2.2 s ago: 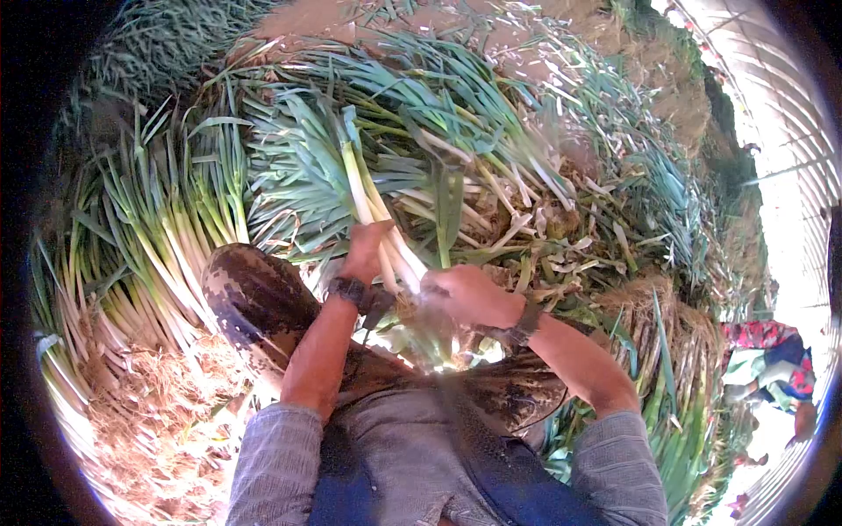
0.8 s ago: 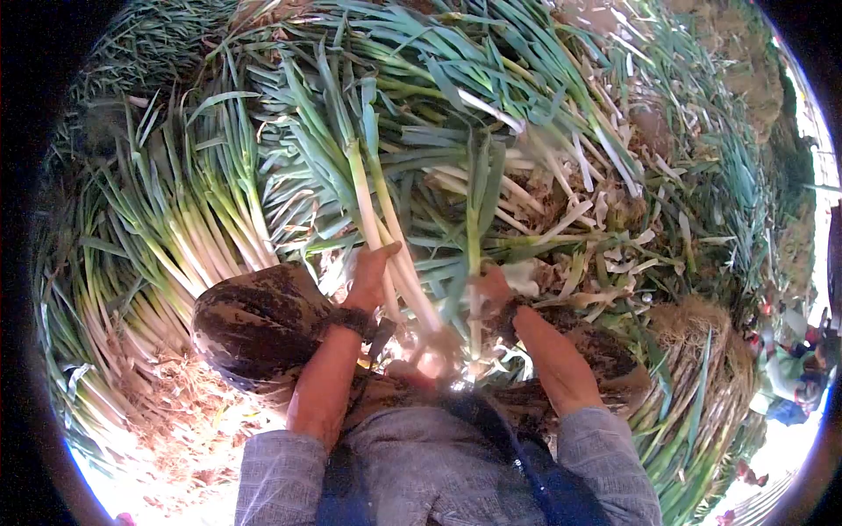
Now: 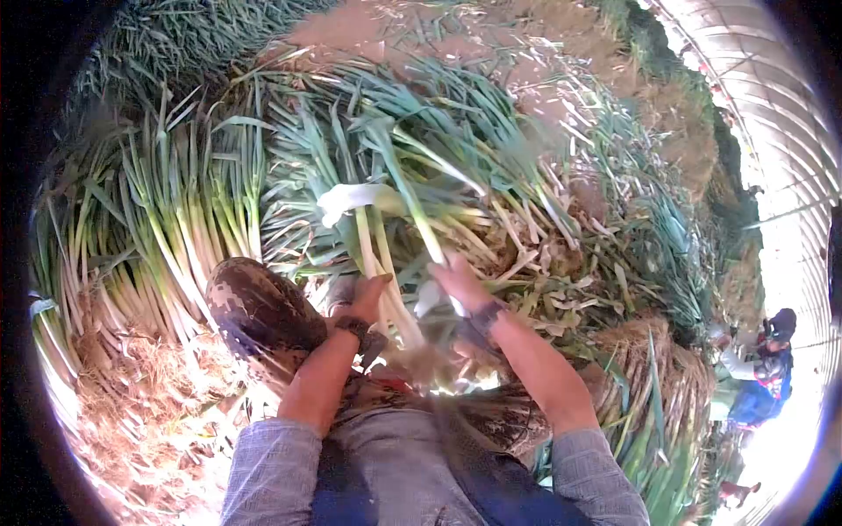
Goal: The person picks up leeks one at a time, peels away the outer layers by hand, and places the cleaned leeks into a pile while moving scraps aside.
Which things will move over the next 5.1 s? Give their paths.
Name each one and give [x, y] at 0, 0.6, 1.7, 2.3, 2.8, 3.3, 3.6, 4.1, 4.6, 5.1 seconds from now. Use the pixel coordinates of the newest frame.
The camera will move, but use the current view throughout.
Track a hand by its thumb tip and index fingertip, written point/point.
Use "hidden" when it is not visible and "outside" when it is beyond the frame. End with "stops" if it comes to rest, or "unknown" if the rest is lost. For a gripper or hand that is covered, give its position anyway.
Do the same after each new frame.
bunch of leeks: [374, 250] [379, 237] [446, 275] [384, 144] [148, 251] [157, 248] [157, 248] [157, 248] hidden hidden
leek: [418, 217] [379, 238] hidden hidden hidden hidden hidden hidden hidden hidden
peeled leek leaf: hidden [395, 181] [680, 260] hidden hidden hidden hidden hidden hidden hidden
bunch of leeks: hidden hidden hidden hidden hidden [443, 213] [443, 213] [443, 213] [422, 268] [482, 209]
left hand: [394, 266]/[394, 272] [399, 253]/[398, 261] [444, 318]/[443, 319] [387, 219]/[376, 141] [164, 269]/[140, 271] [172, 272]/[143, 275] [180, 286]/[150, 281] [193, 210]/[198, 208] [411, 240]/[414, 234] [414, 255]/[413, 252]
right hand: [427, 263]/[433, 261] [420, 351]/[430, 350] [634, 286]/[663, 275] [488, 254]/[480, 232] [455, 347]/[453, 342] [473, 319]/[478, 314] [479, 292]/[484, 281] [476, 221]/[472, 203] [444, 269]/[447, 264] [482, 233]/[488, 229]

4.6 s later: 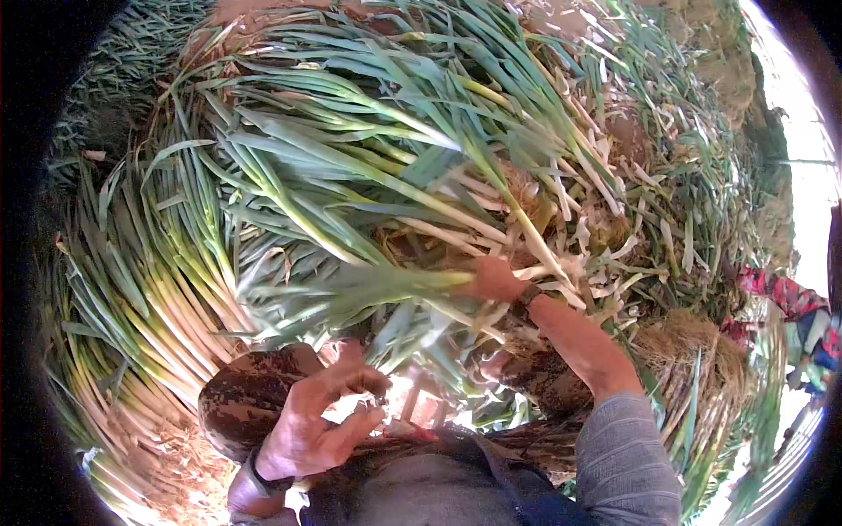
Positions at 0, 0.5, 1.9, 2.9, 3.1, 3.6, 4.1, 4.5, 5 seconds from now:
bunch of leeks: [428, 281] [497, 180] [433, 298] [425, 263] [424, 260] [375, 235] [309, 279] [260, 234] [359, 255]
leek: [513, 210] [513, 210] [513, 210] [513, 210] [513, 210] [513, 210] [513, 210] [513, 210] [417, 232]
left hand: [377, 405]/[382, 384] [390, 408]/[390, 389] [469, 311]/[461, 304] [471, 301]/[466, 273] [465, 300]/[461, 294] [452, 279]/[454, 290] [251, 199]/[270, 247] [240, 181]/[257, 193] [403, 253]/[407, 251]
right hand: [453, 289]/[457, 275] [501, 219]/[507, 208] [489, 402]/[501, 355] [460, 353]/[473, 326] [469, 405]/[471, 389] [402, 345]/[405, 308] [489, 441]/[477, 428] [578, 258]/[583, 234] [448, 291]/[440, 287]

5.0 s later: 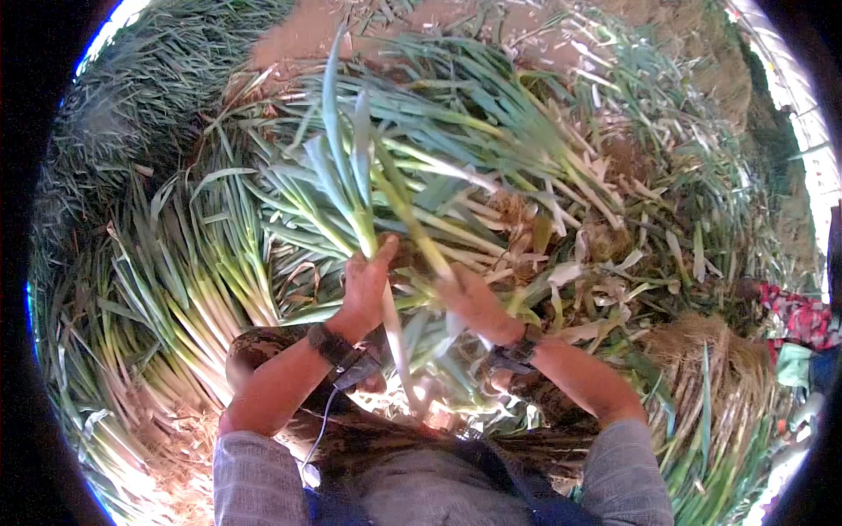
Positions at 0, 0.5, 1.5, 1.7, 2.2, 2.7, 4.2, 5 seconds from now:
bunch of leeks: [370, 250] [300, 229] [272, 242] [280, 242] [329, 283] [406, 310] [373, 304] [379, 310]
leek: [418, 237] [309, 228] hidden hidden hidden hidden hidden hidden
leek: hidden hidden [404, 281] [414, 283] [441, 294] [439, 328] hidden hidden
pair of leeks: hidden hidden hidden hidden hidden hidden [442, 228] [413, 274]
left hand: [396, 236]/[403, 241] [285, 179]/[298, 187] [273, 197]/[287, 188] [283, 200]/[297, 196] [334, 257]/[349, 263] [427, 296]/[436, 303] [389, 307]/[393, 315] [392, 306]/[403, 312]
right hand: [441, 281]/[437, 281] [407, 427]/[401, 408] [459, 325]/[466, 317] [448, 327]/[448, 319] [485, 344]/[495, 310] [449, 366]/[462, 350] [474, 256]/[479, 231] [441, 311]/[440, 291]

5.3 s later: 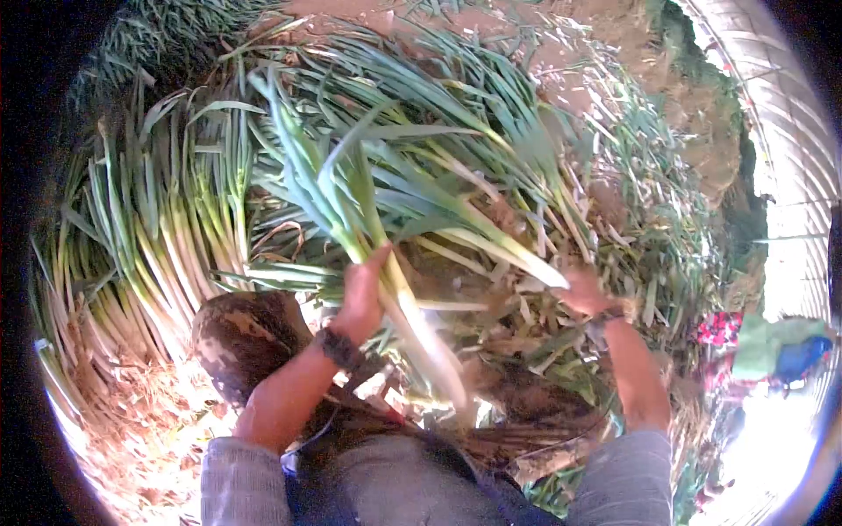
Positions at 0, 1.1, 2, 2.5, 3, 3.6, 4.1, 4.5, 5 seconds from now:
bunch of leeks: [378, 263] [377, 270] [395, 267] [362, 247] [376, 267] [377, 266] [414, 280] [480, 341] [456, 419]
pair of leeks: [500, 246] [629, 382] [400, 272] hidden hidden hidden hidden hidden hidden
left hand: [384, 244]/[389, 254] [396, 261]/[395, 270] [412, 237]/[407, 237] [378, 226]/[361, 228] [392, 246]/[367, 237] [392, 229]/[376, 233] [427, 282]/[427, 255] [495, 394]/[485, 335] [428, 489]/[434, 431]
right hand: [550, 287]/[551, 275] [626, 402]/[609, 367] [448, 397]/[460, 377] [567, 461]/[565, 443] [413, 363]/[431, 357] [429, 404]/[446, 392] [562, 365]/[565, 359] [523, 331]/[495, 304] [554, 386]/[511, 334]

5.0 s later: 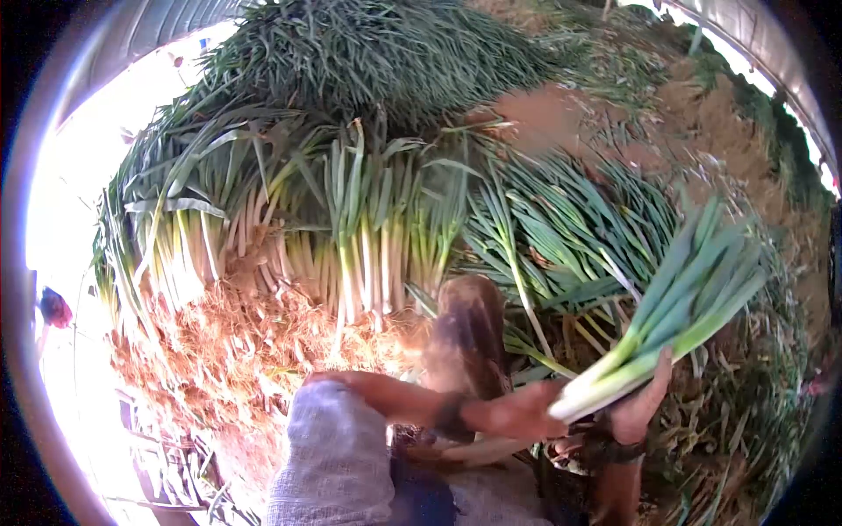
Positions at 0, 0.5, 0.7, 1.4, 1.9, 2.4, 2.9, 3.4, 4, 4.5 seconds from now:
bunch of leeks: [605, 381] [320, 214] [317, 250] [404, 214] hidden hidden hidden hidden hidden hidden
bunch of leeks: hidden [544, 356] [544, 356] [548, 338] [561, 276] [558, 282] [578, 272] [577, 298] [554, 291] [544, 290]
leek: [516, 276] [516, 276] [516, 276] [516, 276] [516, 276] [528, 276] [550, 270] hidden hidden hidden
left hand: [567, 434]/[581, 400] [330, 227]/[320, 223] [323, 262]/[312, 256] [410, 189]/[415, 187] [562, 243]/[562, 251] [561, 254]/[560, 262] [583, 269]/[564, 260] [553, 293]/[556, 284] [554, 276]/[552, 284] [539, 284]/[536, 289]
right hand: [670, 350]/[649, 325] [580, 348]/[585, 336] [599, 402]/[599, 395] [562, 358]/[561, 351] [549, 307]/[554, 307] [554, 328]/[553, 326] [566, 335]/[575, 320] [568, 378]/[557, 386] [627, 384]/[624, 381] [606, 387]/[608, 376]

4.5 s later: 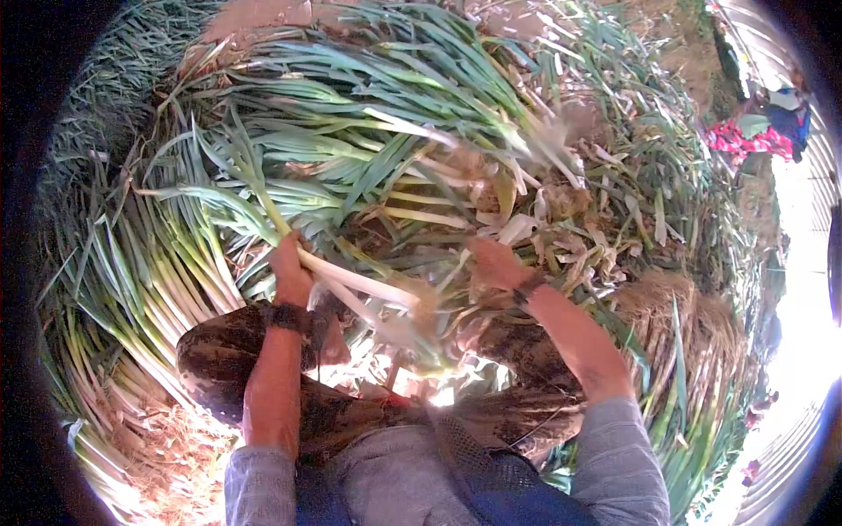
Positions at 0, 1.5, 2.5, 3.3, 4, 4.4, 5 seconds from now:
bunch of leeks: [292, 243] [311, 255] [285, 297] [277, 271] [308, 265] [305, 251] [303, 253]
leek: hidden [664, 194] [315, 252] hidden hidden hidden hidden
pair of leeks: [392, 122] [392, 122] [392, 122] [392, 122] [392, 122] [378, 114] [327, 190]
left hand: [296, 224]/[298, 232] [321, 227]/[321, 234] [320, 206]/[332, 208] [314, 197]/[314, 203] [317, 240]/[312, 247] [324, 244]/[320, 252] [320, 243]/[323, 251]
right hand: [464, 272]/[460, 255] [656, 218]/[665, 214] [398, 377]/[391, 358] [414, 357]/[408, 338] [515, 243]/[515, 233] [429, 142]/[428, 124] [364, 241]/[365, 229]

